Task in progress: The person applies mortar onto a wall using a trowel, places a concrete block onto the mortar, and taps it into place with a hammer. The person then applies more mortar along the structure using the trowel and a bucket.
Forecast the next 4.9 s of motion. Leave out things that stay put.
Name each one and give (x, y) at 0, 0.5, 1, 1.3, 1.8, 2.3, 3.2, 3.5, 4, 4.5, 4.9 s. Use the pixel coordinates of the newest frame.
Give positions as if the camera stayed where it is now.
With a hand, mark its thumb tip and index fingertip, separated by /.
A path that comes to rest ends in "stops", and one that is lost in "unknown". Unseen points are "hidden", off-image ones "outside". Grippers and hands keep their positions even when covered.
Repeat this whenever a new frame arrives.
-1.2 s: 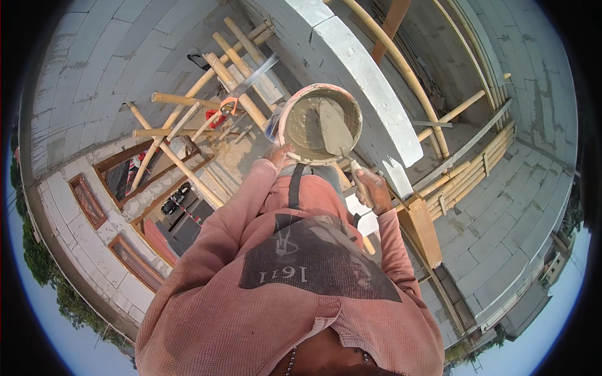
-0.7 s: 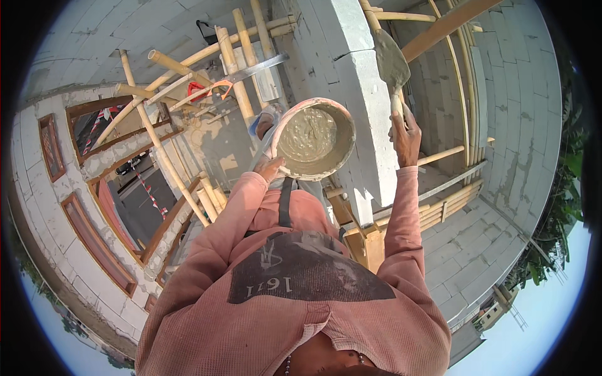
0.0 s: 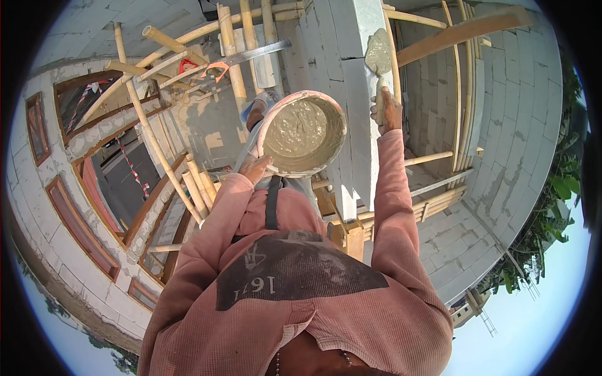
pink mortar bucket: (301, 133) (300, 131) (297, 133) (302, 126) (308, 137) (306, 142) (272, 147) (273, 146) (269, 147) (267, 147) (260, 142)
pointed masonry trowel: (379, 64) (375, 98) (375, 102) (387, 148) (327, 147) (317, 161) (352, 87) (348, 91) (350, 85) (349, 90) (342, 83)
left hand: (268, 158)/(271, 156) (267, 154)/(269, 155) (267, 160)/(267, 149) (277, 156)/(275, 138) (278, 162)/(278, 142) (275, 164)/(275, 145) (242, 179)/(244, 173) (243, 177)/(244, 171) (240, 184)/(241, 177) (240, 182)/(242, 178) (235, 176)/(236, 167)
right hand: (385, 88)/(378, 93) (381, 122)/(369, 123) (380, 124)/(371, 129) (386, 184)/(376, 184) (343, 175)/(353, 164) (318, 187)/(326, 183) (339, 109)/(336, 116) (330, 113)/(331, 121) (330, 107)/(335, 113) (338, 110)/(334, 116) (330, 98)/(329, 107)

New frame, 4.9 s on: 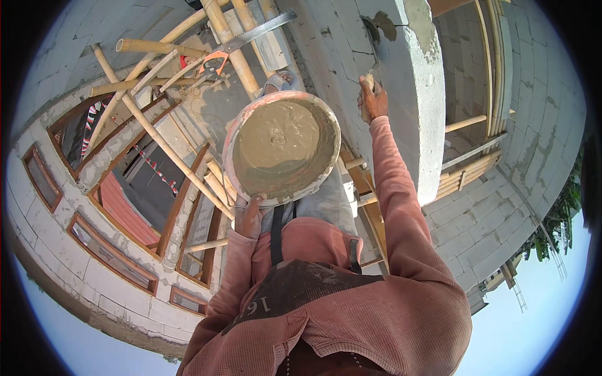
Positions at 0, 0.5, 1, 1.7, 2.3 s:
pink mortar bucket: (282, 148) (279, 147) (289, 149) (299, 85) (284, 82)
pointed masonry trowel: (373, 58) (393, 73) (406, 83) (316, 103) (357, 80)
left hand: (258, 196)/(257, 183) (256, 197)/(252, 182) (263, 198)/(262, 188) (269, 106)/(269, 97) (259, 101)/(258, 93)
right hand: (361, 79)/(361, 89) (376, 101)/(374, 106) (388, 111)/(382, 118) (328, 129)/(336, 122) (349, 96)/(351, 100)

